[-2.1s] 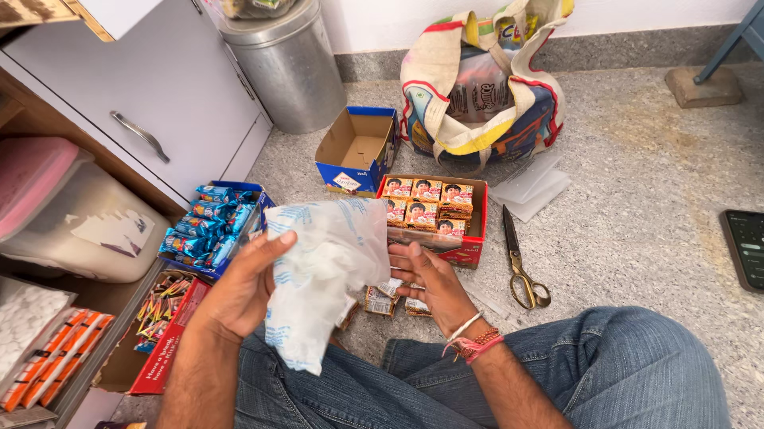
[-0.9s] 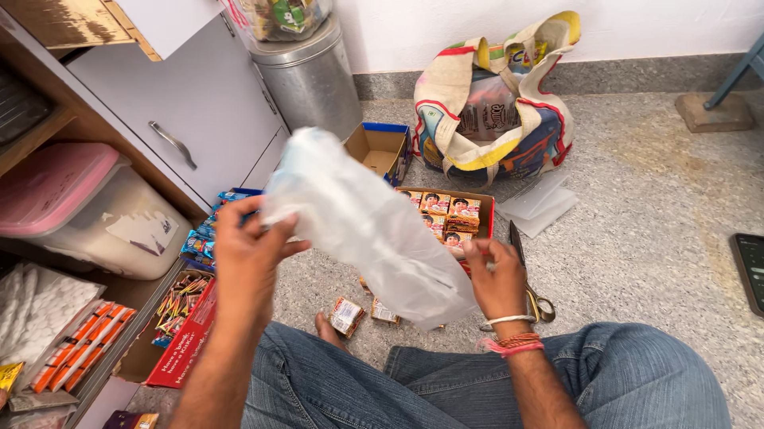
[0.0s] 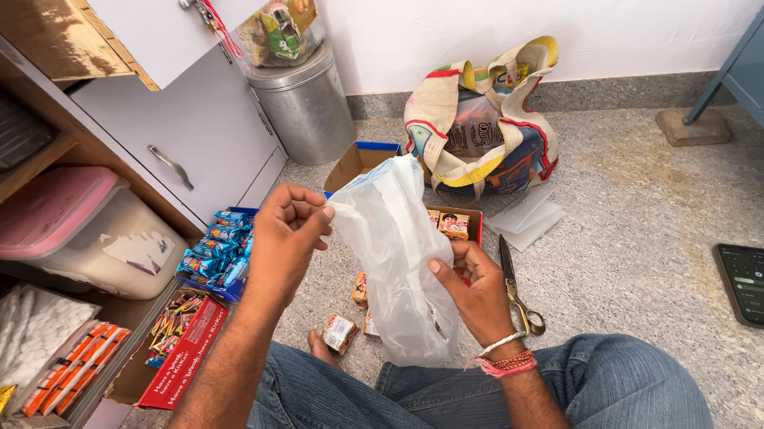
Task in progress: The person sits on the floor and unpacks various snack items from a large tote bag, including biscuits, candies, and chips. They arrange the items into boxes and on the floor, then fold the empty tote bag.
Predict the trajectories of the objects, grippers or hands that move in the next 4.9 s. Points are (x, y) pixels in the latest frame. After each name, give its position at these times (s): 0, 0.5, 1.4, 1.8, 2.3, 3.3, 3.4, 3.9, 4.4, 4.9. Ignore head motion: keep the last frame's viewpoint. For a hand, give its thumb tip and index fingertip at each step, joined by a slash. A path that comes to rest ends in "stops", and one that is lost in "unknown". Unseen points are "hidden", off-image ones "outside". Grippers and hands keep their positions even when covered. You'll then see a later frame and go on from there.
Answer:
translucent plastic bag with blue print: (396, 260) (419, 274) (409, 275) (420, 261) (419, 255) (392, 227) (387, 239) (403, 262) (437, 282) (449, 267)
left hand: (329, 213)/(323, 205) (359, 230)/(362, 215) (356, 214)/(341, 204) (356, 206)/(341, 199) (336, 213)/(345, 208) (272, 179)/(290, 176) (270, 199)/(286, 187) (274, 247)/(286, 240) (301, 236)/(317, 238) (323, 243)/(334, 248)
right hand: (431, 264)/(435, 250) (454, 192)/(462, 185) (494, 171)/(479, 180) (487, 167)/(476, 174) (487, 166)/(492, 175) (451, 255)/(447, 211) (485, 244)/(466, 229) (503, 266)/(496, 247) (544, 249)/(531, 231) (561, 215)/(546, 208)

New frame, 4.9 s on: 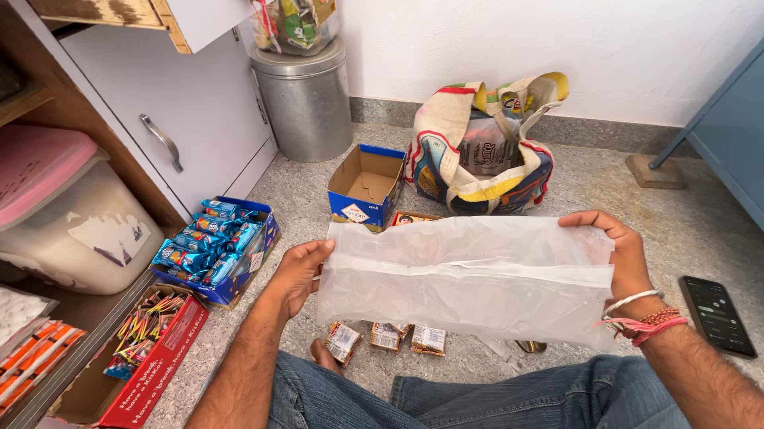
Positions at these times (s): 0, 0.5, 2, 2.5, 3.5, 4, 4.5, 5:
translucent plastic bag with blue print: (466, 278) (426, 244) (440, 265) (418, 247) (404, 284) (414, 245) (415, 292) (406, 296)
left hand: (330, 245)/(337, 251) (289, 232)/(300, 239) (324, 279)/(328, 253) (295, 240)/(304, 209) (370, 253)/(350, 223) (373, 261)/(369, 223) (329, 229)/(337, 222) (351, 232)/(370, 234)
right hand: (578, 235)/(564, 227) (580, 216)/(579, 224) (568, 288)/(567, 294) (440, 279)/(442, 256) (455, 262)/(460, 223) (467, 257)/(467, 230) (488, 218)/(469, 225) (473, 233)/(464, 240)

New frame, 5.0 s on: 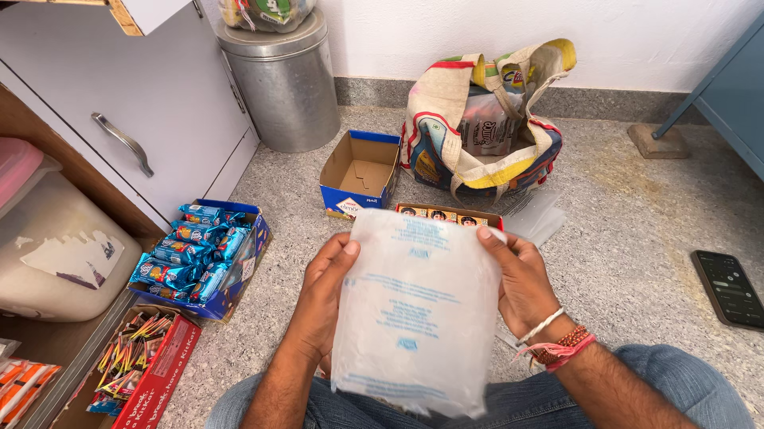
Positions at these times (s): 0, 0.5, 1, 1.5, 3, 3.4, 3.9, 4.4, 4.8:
translucent plastic bag with blue print: (418, 310) (420, 311) (412, 292) (428, 297) (428, 262) (420, 258) (400, 242) (438, 262) (431, 273)
left hand: (351, 244)/(372, 241) (382, 272)/(382, 248) (362, 265)/(362, 252) (390, 284)/(380, 266) (378, 279)/(377, 243) (376, 278)/(363, 236) (371, 276)/(348, 212) (370, 251)/(388, 256) (380, 259)/(386, 255)
right hand: (488, 232)/(476, 237) (471, 250)/(455, 256) (463, 282)/(468, 246) (476, 277)/(462, 269) (474, 271)/(480, 237) (471, 289)/(465, 253) (436, 293)/(426, 245) (484, 258)/(476, 237) (472, 278)/(468, 256)

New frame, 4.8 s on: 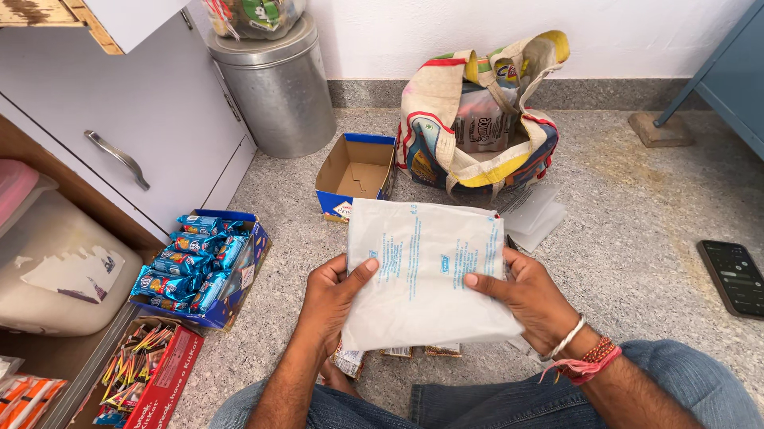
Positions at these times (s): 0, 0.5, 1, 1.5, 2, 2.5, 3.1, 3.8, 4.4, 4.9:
translucent plastic bag with blue print: (426, 274) (417, 285) (424, 305) (421, 284) (337, 353) outside outside (504, 288) (538, 254) (538, 211)
left hand: (374, 263)/(381, 258) (349, 265)/(347, 264) (354, 279)/(339, 284) (377, 274)/(366, 259) (308, 337)/(308, 290) outside/(214, 420) outside/(184, 428) (448, 286)/(430, 271) (504, 295)/(483, 280) (496, 309)/(478, 294)
right hand: (467, 278)/(464, 255) (475, 272)/(463, 254) (482, 286)/(494, 289) (501, 286)/(490, 277) (377, 340)/(374, 290) outside outside/(317, 365) (589, 286)/(544, 271) (544, 265)/(549, 252) (537, 221)/(552, 226)

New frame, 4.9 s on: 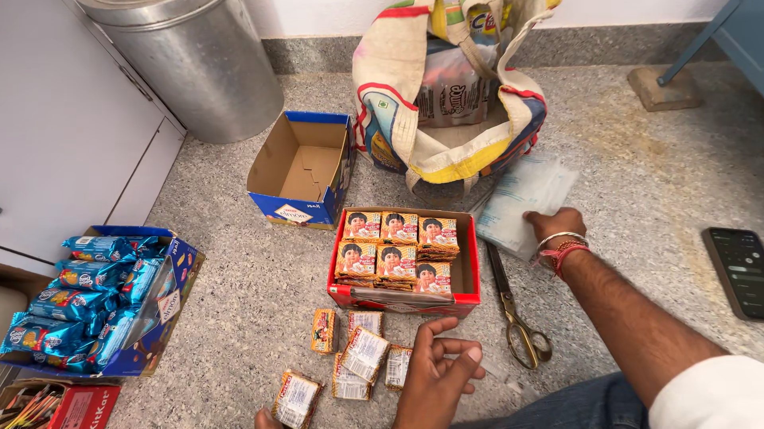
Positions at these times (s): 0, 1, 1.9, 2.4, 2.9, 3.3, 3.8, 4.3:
translucent plastic bag with blue print: (529, 205) (563, 180) (547, 181) stops
folded clear plastic wrapper: (524, 213) (531, 206) (557, 137) stops
thin clear plastic strip: (478, 414) (478, 414) (478, 414) (478, 414) (478, 414) (483, 378) hidden hidden
left hand: (476, 353)/(455, 325) (485, 364)/(464, 333) (486, 365)/(465, 331) (461, 344)/(445, 319) (339, 348)/(328, 331) (375, 352)/(357, 335) (384, 357)/(366, 336) (382, 353)/(367, 334)
right hand: (527, 218)/(545, 222) (583, 170)/(580, 177) (559, 193)/(571, 188) (511, 288)/(522, 272) (474, 364)/(479, 345) (499, 345)/(503, 344) (482, 354)/(489, 349) (488, 275)/(492, 259)

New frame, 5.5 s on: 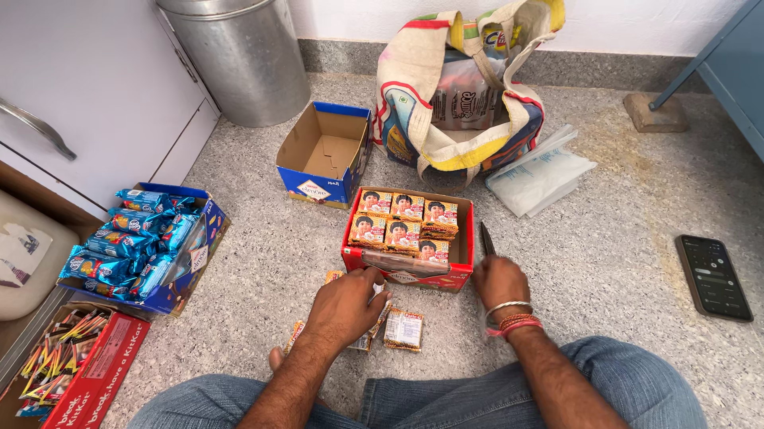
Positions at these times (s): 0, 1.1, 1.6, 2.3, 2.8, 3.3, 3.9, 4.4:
thin clear plastic strip: hidden hidden (516, 221) (508, 211) (473, 210) (510, 192) (553, 172) (518, 201)
left hand: (387, 295)/(373, 283) (385, 287)/(373, 281) (384, 285)/(373, 277) (384, 282)/(375, 275) stops
right hand: (477, 267)/(483, 269) (482, 263)/(483, 261) (516, 223)/(515, 227) (500, 230)/(502, 237) (482, 227)/(483, 221) (496, 226)/(499, 227) (559, 184)/(562, 183) (535, 203)/(535, 197)

